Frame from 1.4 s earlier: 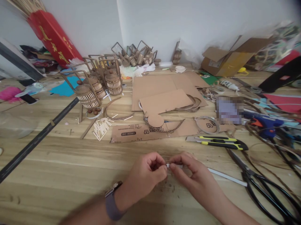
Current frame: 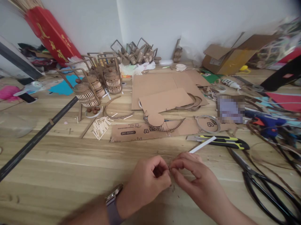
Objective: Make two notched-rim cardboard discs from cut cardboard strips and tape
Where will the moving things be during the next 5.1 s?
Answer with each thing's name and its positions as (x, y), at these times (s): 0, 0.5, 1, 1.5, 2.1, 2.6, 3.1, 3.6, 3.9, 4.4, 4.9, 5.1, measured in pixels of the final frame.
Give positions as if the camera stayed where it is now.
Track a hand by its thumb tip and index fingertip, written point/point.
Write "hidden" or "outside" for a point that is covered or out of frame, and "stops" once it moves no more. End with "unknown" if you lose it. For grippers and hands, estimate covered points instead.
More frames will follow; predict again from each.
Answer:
notched cardboard strip with tape: (193, 152) (202, 159) (206, 165) (200, 154) (220, 169) (181, 163) (171, 139) (168, 134) (169, 134) (170, 146) (174, 148) (175, 151)
white tape backing strip: (197, 149) (205, 157) (209, 164) (203, 153) (223, 168) (184, 164) (204, 132) (208, 131) (229, 128) (283, 127) hidden hidden
left hand: (168, 175)/(166, 177) (168, 175)/(167, 177) (166, 169)/(165, 171) (167, 173)/(167, 176) (172, 173)/(169, 156) (168, 157)/(167, 159) (148, 140)/(145, 142) (142, 132)/(138, 134) (140, 130)/(138, 133) (142, 131)/(137, 134) (148, 135)/(143, 136) (152, 138)/(148, 138)
right hand: (173, 167)/(171, 175) (176, 166)/(176, 176) (172, 165)/(171, 168) (175, 166)/(174, 174) (179, 156)/(180, 164) (190, 158)/(186, 169) (198, 144)/(193, 144) (207, 129)/(211, 139) (240, 120)/(224, 125) (282, 119)/(274, 127) outside (209, 146)/(203, 141)

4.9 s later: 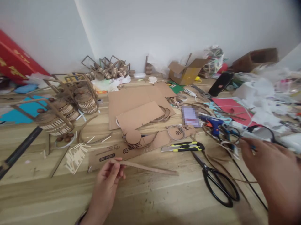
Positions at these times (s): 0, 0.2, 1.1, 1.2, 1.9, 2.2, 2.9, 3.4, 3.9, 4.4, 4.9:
notched cardboard strip with tape: (147, 168) (147, 171) (147, 169) (148, 172) (176, 163) (176, 162) (177, 163) (177, 163) (177, 163) (177, 163) (175, 165)
round cardboard disc: (134, 137) (134, 137) (134, 137) (134, 136) (143, 175) stops
left hand: (121, 163)/(120, 161) (125, 165)/(125, 163) (134, 140)/(131, 140) (138, 139)/(132, 138) (134, 178)/(138, 177) (134, 177)/(139, 176) (138, 178)/(142, 177) (138, 177)/(143, 177) (139, 177)/(144, 177) (139, 177)/(143, 176) (137, 179)/(144, 175)
right hand: (231, 141)/(229, 143) (170, 161)/(168, 156) (153, 165)/(150, 171) (153, 167)/(151, 173) (153, 168)/(152, 175) (153, 168)/(153, 177) (153, 169)/(152, 176) (153, 168)/(152, 175) (154, 168)/(153, 176) (153, 169)/(152, 175) (150, 172)/(144, 174)

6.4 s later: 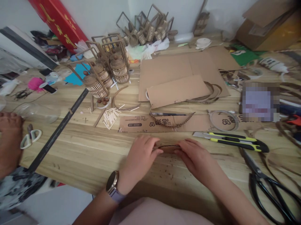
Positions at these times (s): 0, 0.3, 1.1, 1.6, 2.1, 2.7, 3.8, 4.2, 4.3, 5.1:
notched cardboard strip with tape: (211, 156) (182, 160) (182, 164) (185, 162) (199, 138) (218, 140) (194, 146) (188, 144) (187, 146) (186, 149)
round cardboard disc: (168, 149) (172, 147) (172, 152) (169, 143) (153, 132) (161, 139) (165, 144) (162, 142) (162, 143) (164, 146)
left hand: (158, 148)/(158, 143) (160, 149)/(160, 144) (167, 159)/(151, 168) (171, 144)/(170, 138) (158, 133)/(155, 130) (162, 140)/(163, 138) (168, 149)/(160, 135) (172, 145)/(172, 142) (171, 145)/(171, 141) (173, 150)/(172, 144)
right hand: (178, 147)/(178, 155) (176, 147)/(176, 152) (177, 152)/(177, 157) (181, 147)/(179, 140) (171, 152)/(170, 146) (180, 146)/(178, 146) (173, 153)/(174, 157) (179, 149)/(174, 148) (181, 148)/(177, 149) (181, 151)/(180, 158)

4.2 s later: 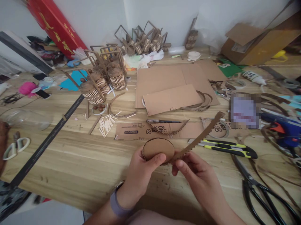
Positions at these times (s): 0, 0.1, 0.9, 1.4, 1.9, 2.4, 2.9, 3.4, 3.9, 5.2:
notched cardboard strip with tape: (183, 153) (182, 154) (182, 158) (179, 161) (176, 164) (174, 172) (168, 171) (165, 170) (165, 169) (165, 174)
round cardboard disc: (159, 151) (158, 151) (160, 155) (161, 156) (160, 158) (161, 162) (160, 160) (164, 168) (168, 176) (166, 179)
left hand: (169, 154)/(168, 150) (167, 154)/(167, 150) (169, 159)/(168, 153) (171, 162)/(169, 152) (169, 159)/(167, 153) (172, 167)/(168, 160) (168, 164)/(160, 153) (169, 170)/(161, 172) (178, 179)/(165, 184) (171, 184)/(168, 189)
right hand: (175, 158)/(170, 157) (177, 157)/(173, 158) (177, 160)/(176, 167) (172, 163)/(172, 169) (180, 159)/(177, 157) (181, 162)/(178, 161) (176, 162)/(175, 161) (180, 162)/(178, 159) (175, 171)/(174, 173) (174, 176)/(171, 181)

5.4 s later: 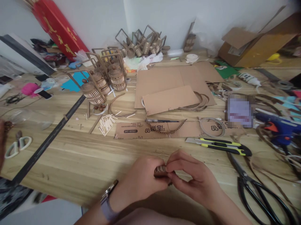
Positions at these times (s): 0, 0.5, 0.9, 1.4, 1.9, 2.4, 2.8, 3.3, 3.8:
notched cardboard strip with tape: (161, 169) (160, 176) (161, 181) (162, 181) (170, 177) (185, 183) (179, 194) (177, 194) (187, 184)
round cardboard disc: (162, 174) (160, 164) (161, 163) (162, 163) (170, 160) (186, 166) (179, 175) (177, 174) (186, 165)
left hand: (166, 179)/(165, 183) (169, 191)/(159, 140) (173, 191)/(153, 137) (172, 186)/(156, 140) (193, 199)/(162, 137) (186, 179)/(163, 135) (180, 158)/(181, 156) (178, 156)/(179, 154) (177, 154)/(176, 143)
right hand: (170, 171)/(167, 176) (178, 186)/(169, 184) (174, 188)/(176, 139) (176, 183)/(176, 141) (203, 166)/(178, 139) (221, 154)/(187, 142) (205, 168)/(178, 150) (201, 164)/(176, 146) (213, 157)/(190, 140)

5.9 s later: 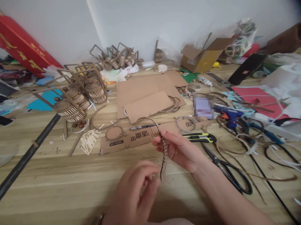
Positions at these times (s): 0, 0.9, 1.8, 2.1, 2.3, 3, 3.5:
curved notched cardboard strip: (163, 140) (116, 152) (104, 161) (133, 165) (150, 164) (165, 161) (165, 157)
right hand: (159, 131)/(160, 135) (153, 172)/(149, 172) (161, 164)/(161, 175) (178, 159)/(183, 171) (191, 157)/(195, 167) (200, 153)/(202, 159) (189, 132)/(190, 135)

